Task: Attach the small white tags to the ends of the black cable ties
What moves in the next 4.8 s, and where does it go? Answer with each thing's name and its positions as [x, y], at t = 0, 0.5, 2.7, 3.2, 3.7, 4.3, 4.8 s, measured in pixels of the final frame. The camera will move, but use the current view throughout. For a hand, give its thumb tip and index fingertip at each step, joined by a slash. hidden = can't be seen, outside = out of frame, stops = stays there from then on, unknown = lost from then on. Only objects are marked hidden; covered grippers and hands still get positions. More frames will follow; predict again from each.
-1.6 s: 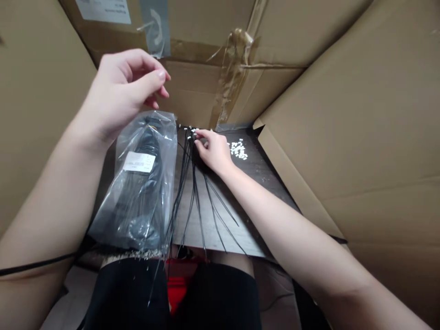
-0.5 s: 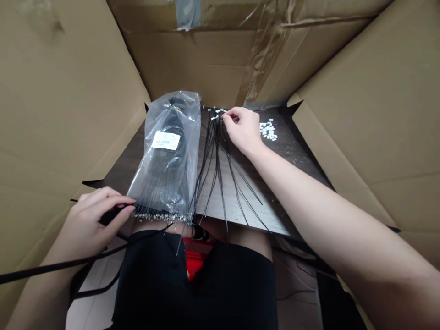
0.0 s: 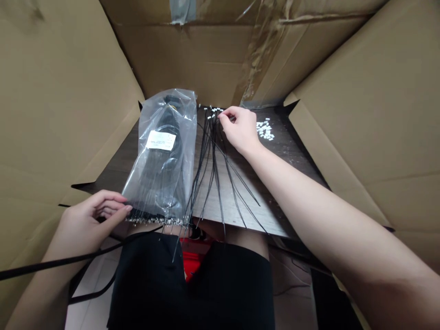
black cable tie: hidden hidden hidden hidden hidden [175, 157] [196, 167]
right hand: [222, 116]/[218, 121] [222, 116]/[220, 120] [151, 236]/[134, 191] [157, 217]/[139, 183] [168, 157]/[180, 143] [151, 199]/[185, 184] [258, 107]/[252, 114]

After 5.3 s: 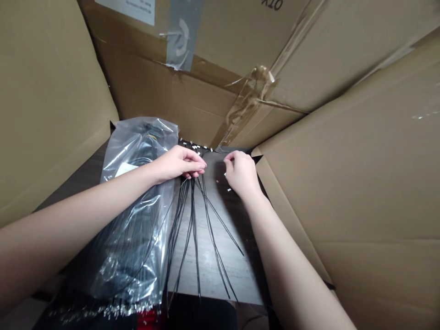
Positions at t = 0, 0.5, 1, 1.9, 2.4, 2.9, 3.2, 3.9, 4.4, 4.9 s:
black cable tie: [167, 214] [170, 227] [174, 228] stops
small white tag: [225, 162] [204, 162] [203, 163] [202, 164] [202, 165] stops
left hand: [208, 168]/[206, 169] [205, 167]/[205, 168] [203, 167]/[203, 169] [200, 166]/[200, 169] [200, 168]/[200, 171] [201, 169]/[200, 173] stops
right hand: [227, 161]/[222, 164] [202, 161]/[205, 160] [201, 163]/[203, 161] [201, 164]/[205, 163] [199, 166]/[204, 164] [199, 167]/[202, 165] stops

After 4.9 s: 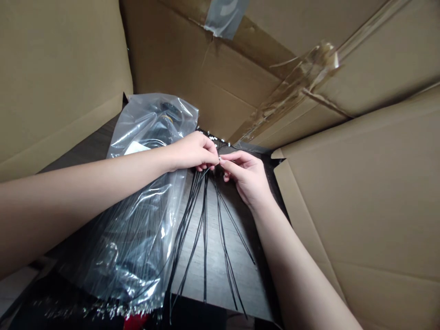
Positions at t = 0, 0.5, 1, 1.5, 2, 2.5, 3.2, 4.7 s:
black cable tie: [183, 224] [182, 223] [180, 223] [179, 223] [179, 223] [179, 223] [179, 223] [174, 218]

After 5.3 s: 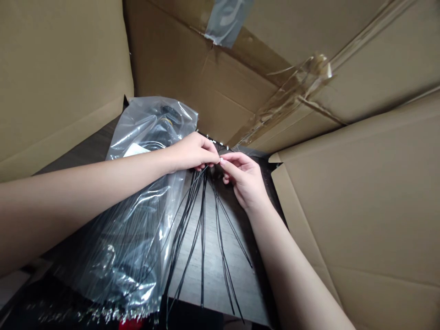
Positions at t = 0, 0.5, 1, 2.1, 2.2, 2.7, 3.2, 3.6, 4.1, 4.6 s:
right hand: [217, 162]/[221, 159] [216, 162]/[220, 159] [216, 162]/[218, 160] [216, 162]/[218, 158] [216, 162]/[218, 158] [215, 162]/[215, 160] [214, 163]/[212, 162] [216, 163]/[213, 162] [218, 157]/[217, 155] [217, 158]/[218, 156]

